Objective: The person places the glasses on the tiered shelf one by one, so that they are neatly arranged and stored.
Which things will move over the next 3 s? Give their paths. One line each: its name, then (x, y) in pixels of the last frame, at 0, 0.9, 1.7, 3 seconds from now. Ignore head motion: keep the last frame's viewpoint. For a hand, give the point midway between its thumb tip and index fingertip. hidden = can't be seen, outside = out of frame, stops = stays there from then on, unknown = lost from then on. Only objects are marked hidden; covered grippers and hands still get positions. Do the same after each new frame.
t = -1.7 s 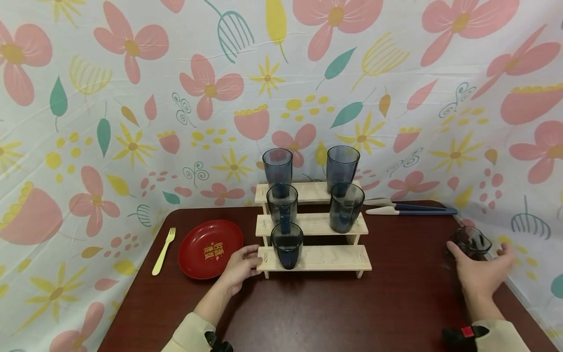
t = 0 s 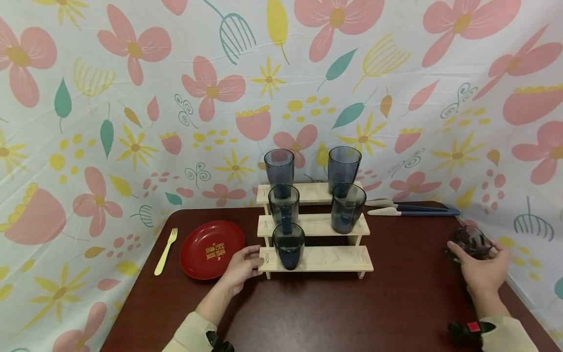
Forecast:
small dark tinted glass: (470, 244) (420, 243) (368, 249) (354, 252)
right hand: (479, 239) (427, 239) (373, 247) (360, 251)

